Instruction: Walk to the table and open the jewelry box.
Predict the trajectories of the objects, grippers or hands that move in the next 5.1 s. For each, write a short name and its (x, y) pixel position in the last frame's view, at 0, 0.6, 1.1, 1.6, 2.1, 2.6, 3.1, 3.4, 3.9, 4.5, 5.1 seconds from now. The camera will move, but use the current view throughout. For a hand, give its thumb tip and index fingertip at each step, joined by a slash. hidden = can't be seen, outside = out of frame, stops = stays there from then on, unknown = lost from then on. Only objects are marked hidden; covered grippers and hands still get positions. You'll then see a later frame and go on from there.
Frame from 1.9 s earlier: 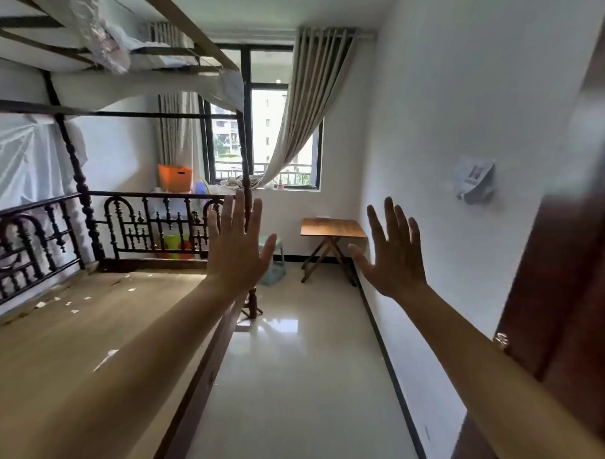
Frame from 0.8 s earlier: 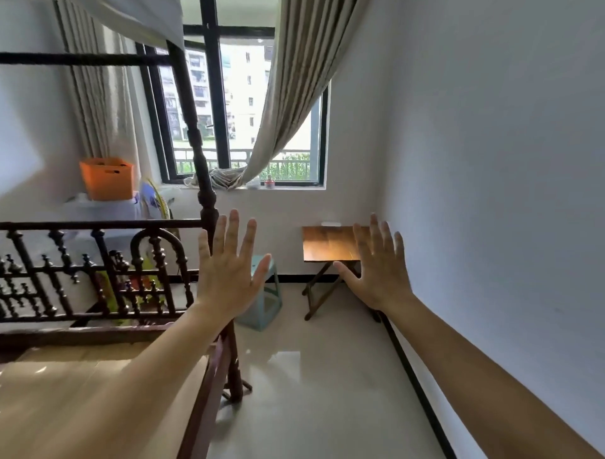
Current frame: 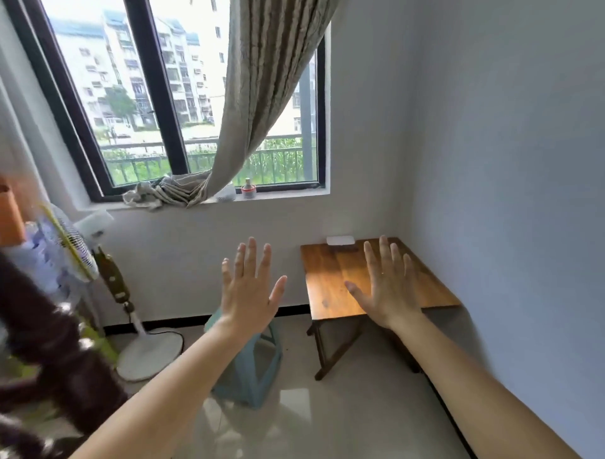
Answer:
clear plastic jewelry box with white lid: (340, 243) (340, 243) (340, 243) (340, 243) (340, 243) (341, 242) (334, 258) (330, 261) (330, 259) (326, 252) (330, 257)
left hand: (283, 277)/(265, 246) (291, 195)/(282, 181) (323, 181)/(321, 171) (335, 195)/(335, 189) (344, 230)/(346, 227) (342, 245)/(345, 241) (326, 264)/(336, 261) (318, 262)/(330, 259) (320, 256)/(331, 254) (319, 247)/(322, 233) (337, 240)/(339, 235)
right hand: (349, 279)/(371, 240) (329, 204)/(343, 185) (345, 192)/(361, 181) (354, 202)/(370, 196) (360, 239)/(375, 239) (353, 259)/(365, 260) (334, 273)/(346, 274) (327, 270)/(340, 267) (329, 268)/(340, 262) (338, 248)/(347, 240) (327, 255)/(340, 256)

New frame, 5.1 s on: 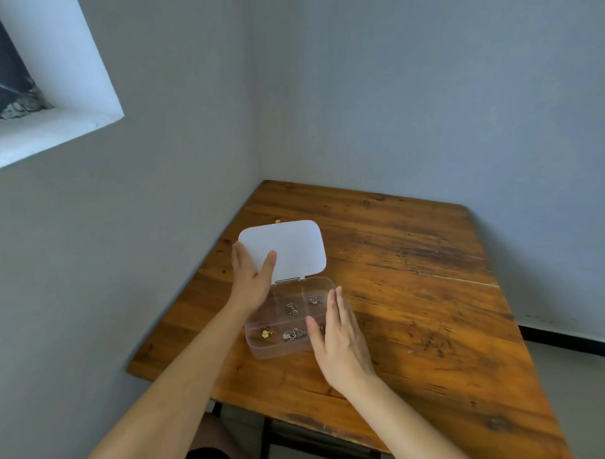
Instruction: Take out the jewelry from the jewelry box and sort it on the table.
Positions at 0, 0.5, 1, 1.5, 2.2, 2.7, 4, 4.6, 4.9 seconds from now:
dark silver chain: (292, 309) (292, 309) (292, 309) (295, 316) (295, 314) (296, 287) (405, 375) stops
bright silver chain: (315, 301) (315, 301) (315, 301) (319, 316) (317, 316) (349, 282) hidden (472, 380) (472, 380)
left hand: (275, 253)/(240, 240) (295, 303)/(284, 273) (300, 317)/(293, 297) (297, 317)/(294, 310) (298, 311)/(296, 308) (296, 290)/(293, 292) (376, 345)/(368, 324) (309, 347)/(301, 322) (309, 345)/(306, 325)
right hand: (310, 314)/(335, 283) (323, 306)/(328, 281) (316, 314)/(311, 290) (312, 313)/(310, 311) (313, 313)/(314, 309) (348, 276)/(348, 279) (430, 343)/(431, 328) (318, 348)/(316, 312) (315, 348)/(313, 324)

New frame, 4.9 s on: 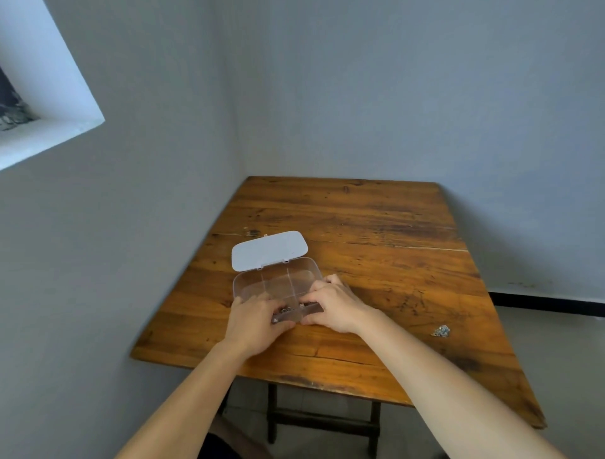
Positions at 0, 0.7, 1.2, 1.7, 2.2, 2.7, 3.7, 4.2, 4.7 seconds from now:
silver necklace with pendant: (281, 313) (282, 311) (302, 266) (369, 243) (368, 283) stops
thin necklace with white pendant: (303, 306) (304, 305) (353, 253) (431, 237) (432, 276) stops
gold necklace with red pendant: (259, 314) (259, 314) (259, 314) (259, 314) (259, 314) (259, 314) (259, 314) (255, 325) (275, 293)
left hand: (295, 315)/(292, 300) (292, 317)/(288, 311) (309, 261)/(304, 260) (373, 237)/(370, 236) (380, 274)/(376, 264) (293, 258)/(293, 258) (230, 283)/(238, 284) (229, 285)/(240, 290) (229, 286)/(237, 284)
right hand: (301, 318)/(298, 298) (297, 312)/(300, 303) (364, 231)/(364, 230) (440, 204)/(442, 205) (433, 265)/(435, 260) (345, 270)/(345, 262) (255, 330)/(244, 306) (251, 334)/(247, 321) (260, 294)/(261, 278)

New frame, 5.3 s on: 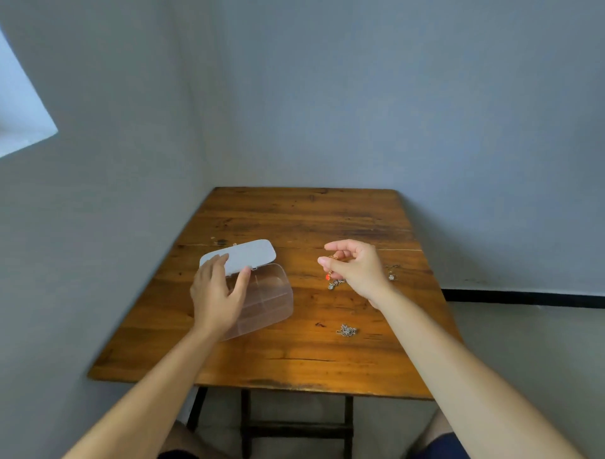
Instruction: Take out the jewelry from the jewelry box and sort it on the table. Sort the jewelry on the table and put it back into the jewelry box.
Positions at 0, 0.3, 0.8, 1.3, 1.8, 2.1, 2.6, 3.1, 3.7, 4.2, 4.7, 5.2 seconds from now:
dark silver chain: (348, 330) (348, 330) (348, 330) (348, 330) (352, 328) (348, 329) (277, 288) (266, 304) (254, 323) stops
bright silver chain: (402, 324) (402, 324) (402, 324) (402, 324) (397, 327) (391, 326) (332, 284) (280, 302) stops
silver necklace with pendant: (335, 284) (335, 284) (335, 284) (335, 284) (335, 284) (335, 284) (335, 284) (335, 284) (335, 284) (335, 284) (346, 288) (334, 296)
gold necklace with red pendant: (328, 275) (352, 288) (389, 306) (389, 306) (389, 306) (389, 306) (389, 306) (389, 306) (389, 306) (389, 306) (381, 307) (382, 307)
left hand: (244, 266)/(227, 255) (337, 284)/(322, 261) (355, 321)/(336, 297) (358, 332)/(343, 310) (358, 329)/(352, 319) (350, 331)/(348, 326) (278, 292)/(276, 287) (256, 306)/(251, 297) (335, 289)/(331, 278) (348, 285)/(333, 268) (343, 286)/(340, 285) (331, 294)/(333, 294)
right hand: (322, 261)/(325, 249) (372, 278)/(376, 269) (376, 310)/(389, 290) (394, 327)/(408, 312) (393, 326)/(400, 322) (391, 328)/(395, 328) (330, 285)/(333, 284) (284, 287)/(285, 282) (375, 298)/(381, 291) (384, 303)/(395, 291) (382, 306)/(385, 306) (384, 306)/(387, 306)

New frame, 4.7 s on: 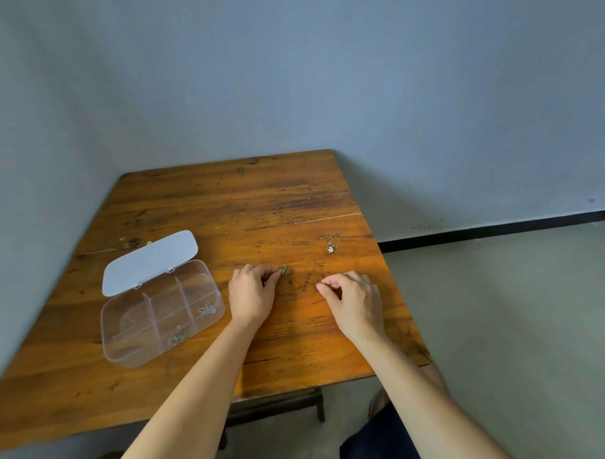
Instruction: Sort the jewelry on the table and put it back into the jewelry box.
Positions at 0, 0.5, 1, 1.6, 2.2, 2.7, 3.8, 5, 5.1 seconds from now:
silver necklace with pendant: (282, 271) (263, 288) (159, 284) (158, 308) stops
thin necklace with white pendant: (331, 246) (331, 246) (331, 246) (331, 246) (331, 246) (329, 242) (282, 269) (132, 353) (132, 353)
gold necklace with red pendant: (320, 285) (321, 286) (214, 261) (194, 289) stops
left hand: (277, 270)/(275, 269) (260, 285)/(262, 284) (155, 280)/(157, 279) (156, 293)/(152, 281) (285, 273)/(277, 254) (288, 282)/(270, 261) (236, 285)/(235, 268) (92, 320)/(116, 312) (94, 320)/(118, 313)
right hand: (321, 284)/(325, 282) (322, 284)/(326, 283) (220, 257)/(225, 254) (197, 260)/(198, 257) (325, 263)/(336, 247) (323, 243)/(331, 232) (283, 267)/(280, 266) (139, 328)/(136, 326) (147, 319)/(143, 314)

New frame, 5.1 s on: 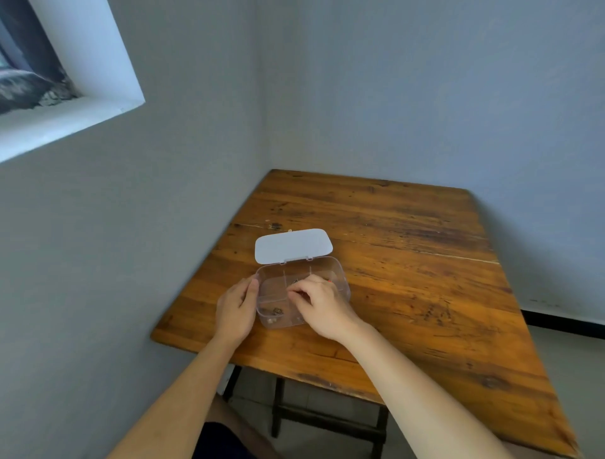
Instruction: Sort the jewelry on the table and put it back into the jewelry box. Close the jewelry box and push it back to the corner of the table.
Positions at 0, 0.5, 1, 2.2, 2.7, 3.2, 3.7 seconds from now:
clear plastic jewelry box with white lid: (302, 286) (323, 290) (326, 289) (331, 293) (312, 267) (256, 231) (243, 224)
left hand: (256, 276)/(266, 277) (272, 260)/(275, 261) (293, 222)/(270, 219) (334, 319)/(327, 297) (325, 289)/(319, 264) (283, 243)/(262, 227) (278, 230)/(249, 216)
right hand: (293, 291)/(287, 286) (329, 306)/(376, 266) (327, 306)/(373, 266) (372, 307)/(378, 278) (357, 302)/(372, 275) (349, 306)/(364, 279) (350, 305)/(364, 278)

